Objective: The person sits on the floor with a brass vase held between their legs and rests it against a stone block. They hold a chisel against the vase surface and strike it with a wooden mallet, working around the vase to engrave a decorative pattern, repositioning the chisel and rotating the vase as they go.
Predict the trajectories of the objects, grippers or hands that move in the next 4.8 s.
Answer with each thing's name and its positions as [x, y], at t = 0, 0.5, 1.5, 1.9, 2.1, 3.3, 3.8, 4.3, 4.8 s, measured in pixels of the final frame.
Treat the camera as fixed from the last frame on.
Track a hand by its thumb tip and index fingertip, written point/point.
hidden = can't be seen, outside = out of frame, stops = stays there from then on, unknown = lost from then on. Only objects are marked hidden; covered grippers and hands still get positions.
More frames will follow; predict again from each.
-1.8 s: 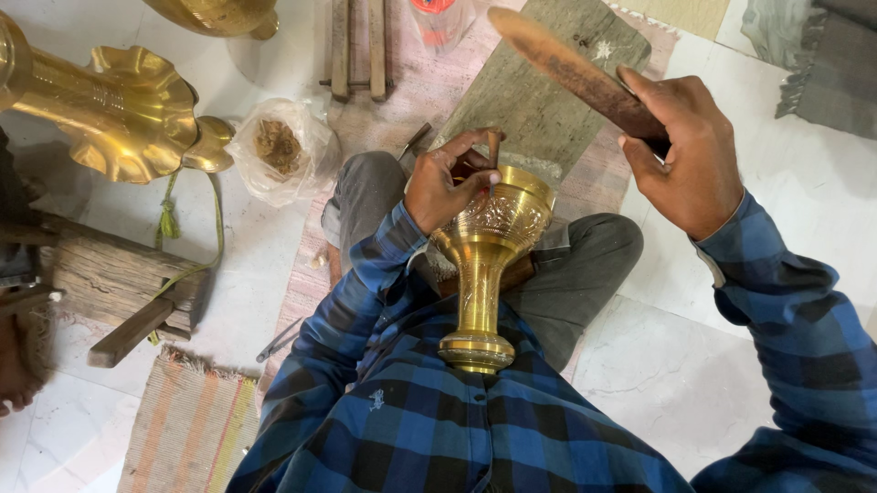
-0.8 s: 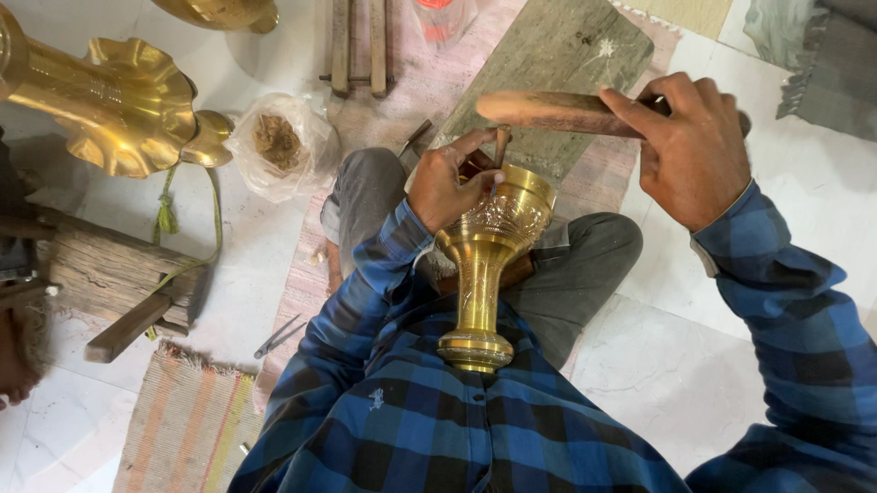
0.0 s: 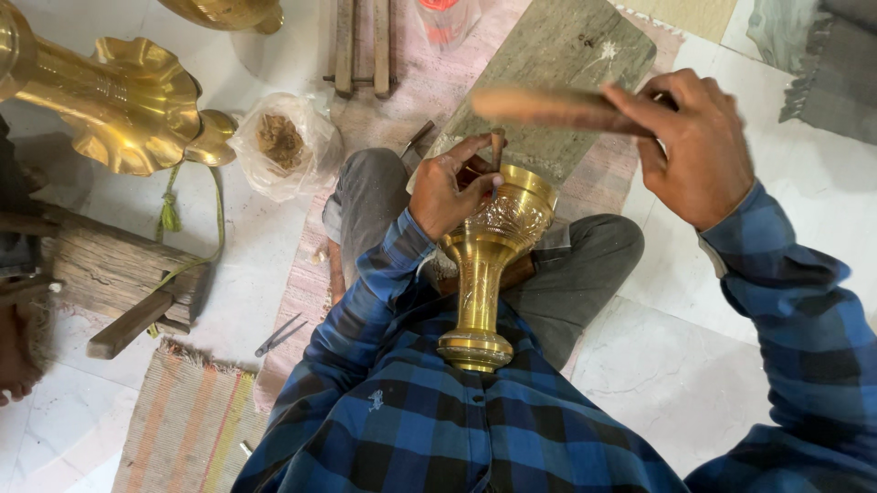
wooden mallet stick: [599, 112] [603, 113] [611, 119] [570, 94] [566, 103] [559, 113] [582, 130] [579, 146] [589, 151]
small metal chisel: [496, 153] [492, 159] [483, 173] [478, 172] [478, 172] [476, 185] [473, 182] [471, 189] [469, 191]
left hand: [499, 181]/[494, 135] [498, 184]/[490, 139] [490, 188]/[475, 151] [488, 188]/[476, 151] [488, 190]/[475, 150] [486, 198]/[472, 164] [486, 197]/[469, 163] [485, 199]/[472, 174] [480, 201]/[462, 171]
right hand: [637, 139]/[611, 83] [631, 133]/[603, 87] [642, 134]/[592, 94] [625, 142]/[582, 86] [622, 144]/[595, 80] [608, 163]/[603, 93] [616, 153]/[575, 103] [610, 164]/[558, 124] [618, 173]/[561, 136]

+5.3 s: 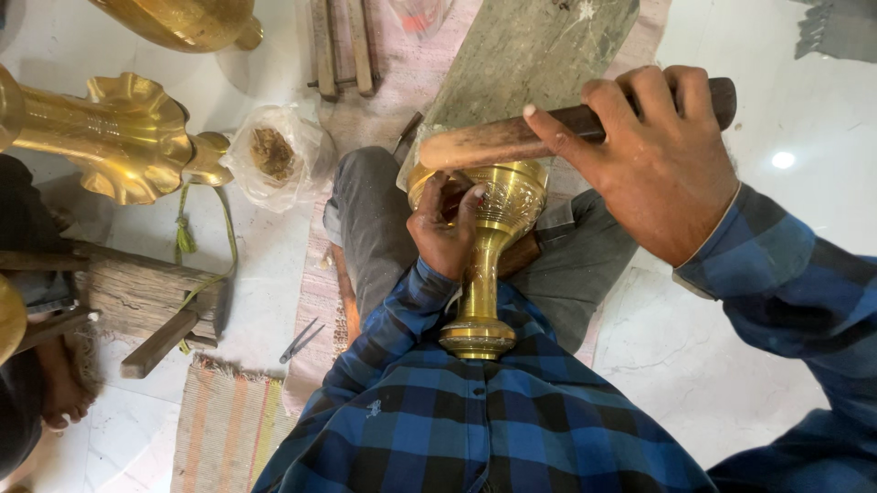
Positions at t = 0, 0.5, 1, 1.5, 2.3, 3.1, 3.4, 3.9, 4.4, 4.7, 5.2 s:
wooden mallet stick: [573, 126] [572, 137] [513, 149] [495, 155] [504, 179] [506, 187] [535, 182] [532, 179] [543, 193] [548, 194] [569, 199]
left hand: [479, 190]/[460, 167] [477, 193]/[464, 177] [480, 194]/[471, 185] [481, 198]/[466, 179] [477, 204]/[467, 190] [474, 211]/[467, 198] [480, 211]/[472, 197] [485, 209]/[473, 192] [485, 215]/[478, 201] stops
right hand: [597, 141]/[535, 115] [586, 152]/[532, 121] [576, 160]/[527, 129] [579, 160]/[519, 134] [590, 183]/[536, 155] [598, 189]/[544, 165] [593, 196]/[557, 163] [611, 192]/[565, 168] [620, 201]/[580, 171] [620, 202]/[579, 175] [638, 205]/[598, 182]

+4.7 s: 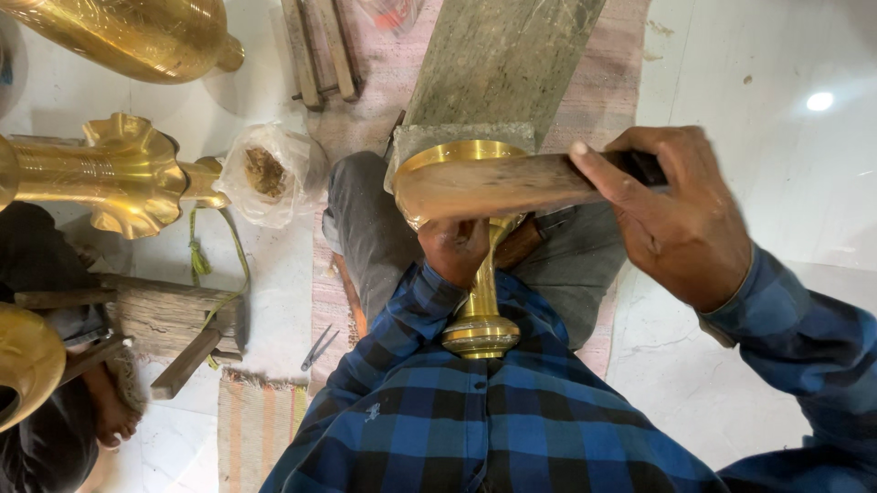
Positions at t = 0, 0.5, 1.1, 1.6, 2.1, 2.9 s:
wooden mallet stick: [534, 182] [558, 185] [603, 174] [599, 184] [594, 194] [587, 200]
right hand: [612, 181]/[564, 159] [632, 182]/[583, 165] [636, 181]/[580, 163] [629, 194]/[584, 177] [627, 205]/[583, 181] [635, 214]/[593, 189]

